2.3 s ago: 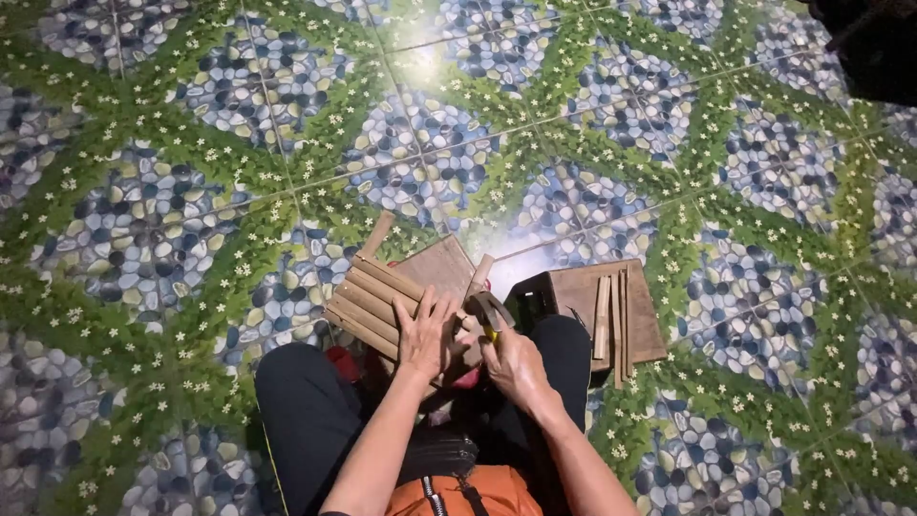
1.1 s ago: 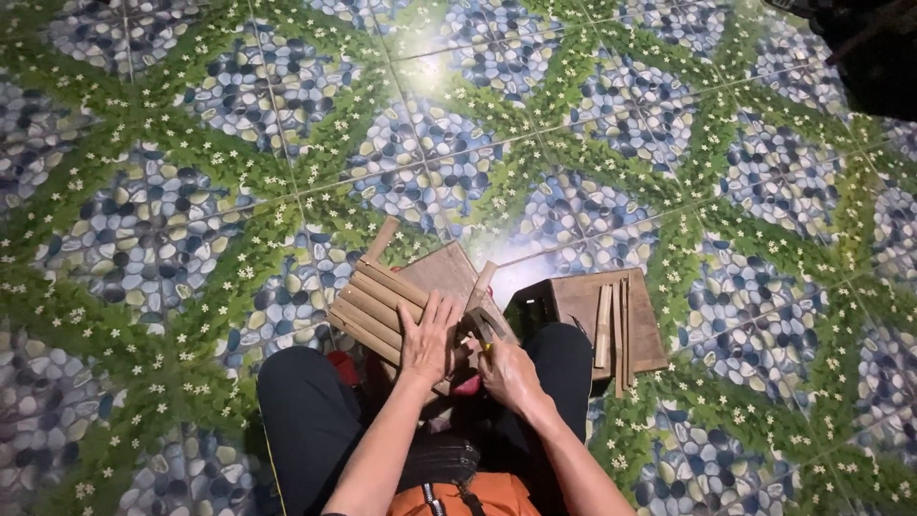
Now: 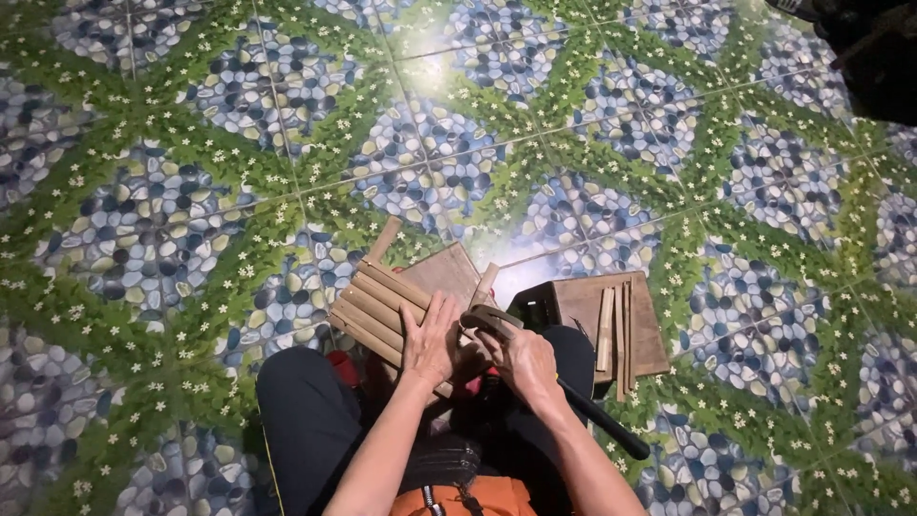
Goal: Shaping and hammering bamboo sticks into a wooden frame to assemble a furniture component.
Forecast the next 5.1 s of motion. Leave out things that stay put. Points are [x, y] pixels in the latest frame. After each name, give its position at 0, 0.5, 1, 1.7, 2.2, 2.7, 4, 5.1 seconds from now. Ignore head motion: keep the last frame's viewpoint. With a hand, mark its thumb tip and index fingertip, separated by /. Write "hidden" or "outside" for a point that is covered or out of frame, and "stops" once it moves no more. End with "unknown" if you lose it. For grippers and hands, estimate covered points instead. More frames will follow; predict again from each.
right hand: [471, 328]/[481, 325] [476, 335]/[487, 332] [481, 337]/[495, 339] [478, 339]/[492, 342] [477, 339]/[495, 353] [479, 338]/[497, 355] [478, 334]/[489, 340] [480, 363]/[480, 333]

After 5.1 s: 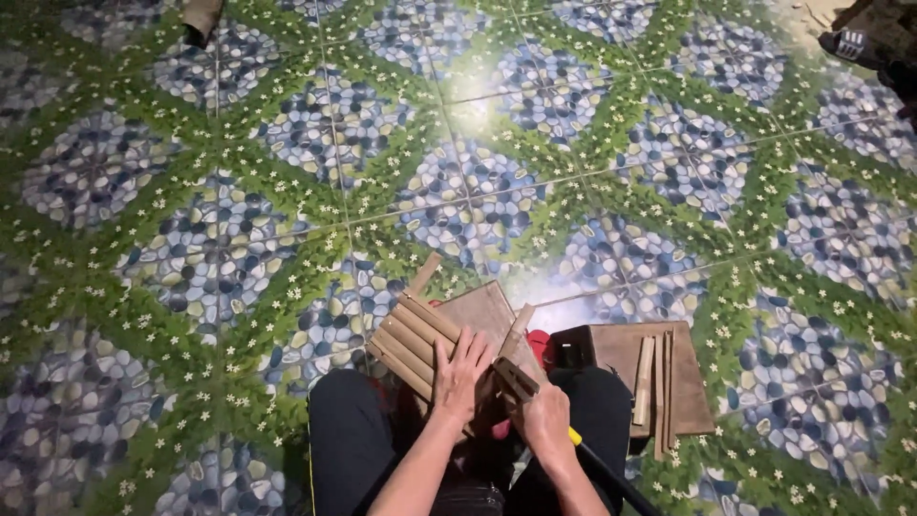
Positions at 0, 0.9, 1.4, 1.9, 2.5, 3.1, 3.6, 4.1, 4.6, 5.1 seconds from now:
left hand: [481, 385]/[496, 343] [496, 374]/[506, 350] [489, 378]/[507, 349] [499, 378]/[505, 351] [504, 380]/[503, 350] [505, 380]/[502, 350] [503, 384]/[503, 351] [489, 377]/[500, 351] [498, 373]/[499, 352] [503, 376]/[500, 351]
right hand: [511, 405]/[512, 375] [504, 379]/[511, 357] [504, 383]/[505, 369] [505, 383]/[510, 371] [508, 388]/[508, 363] [511, 382]/[510, 360] [506, 386]/[505, 372] [505, 377]/[506, 355] stops

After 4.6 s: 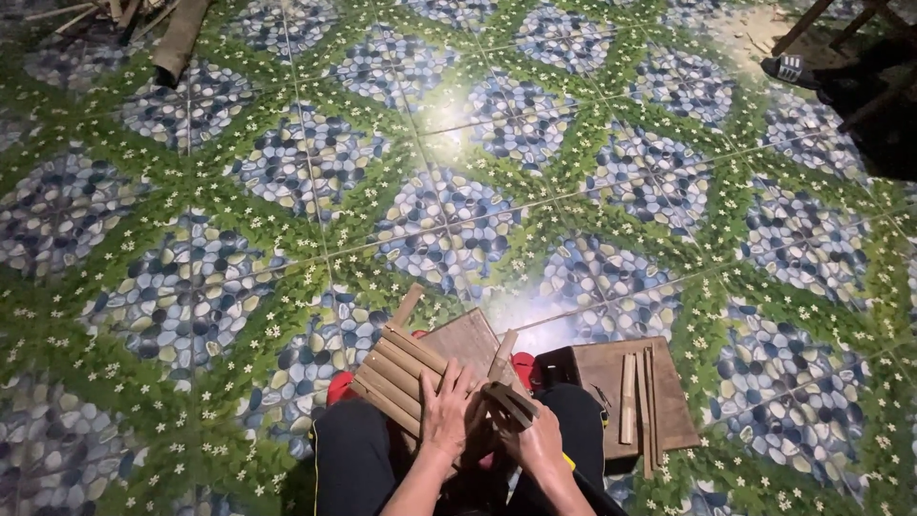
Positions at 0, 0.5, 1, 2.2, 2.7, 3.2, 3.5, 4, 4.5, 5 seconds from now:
right hand: [494, 406]/[491, 386] [496, 412]/[494, 390] [493, 414]/[503, 403] [491, 407]/[493, 389] [489, 417]/[498, 405] [490, 408]/[493, 403] [487, 408]/[496, 410] [492, 413]/[495, 397] stops

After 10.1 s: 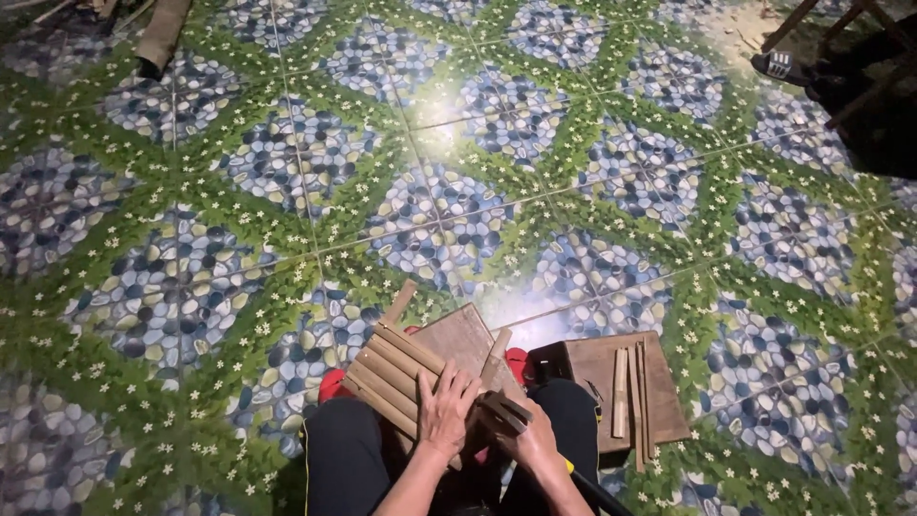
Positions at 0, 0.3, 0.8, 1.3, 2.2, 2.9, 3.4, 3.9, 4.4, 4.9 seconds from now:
right hand: [489, 414]/[491, 396] [475, 415]/[491, 411] [484, 414]/[489, 413] [484, 411]/[497, 412] [486, 413]/[498, 413] [481, 411]/[489, 414] [482, 411]/[495, 412] [484, 412]/[494, 411] [486, 413]/[494, 399] [482, 408]/[496, 410]

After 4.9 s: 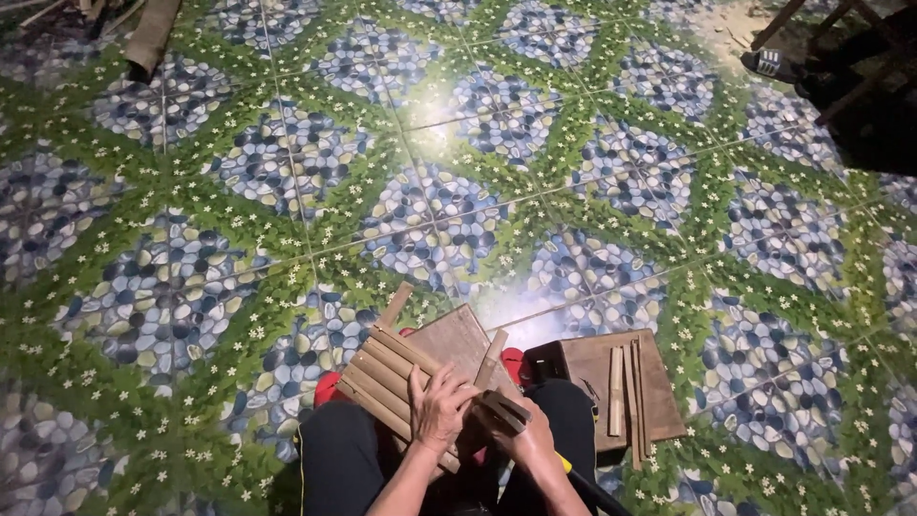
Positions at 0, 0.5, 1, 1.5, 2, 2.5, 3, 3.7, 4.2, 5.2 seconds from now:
right hand: [477, 408]/[491, 410] [480, 413]/[487, 402] [483, 415]/[491, 410] [487, 414]/[489, 398] [489, 415]/[492, 404] [481, 412]/[492, 402] [478, 418]/[490, 394] [482, 413]/[488, 377] [479, 414]/[489, 404] [479, 412]/[490, 387]

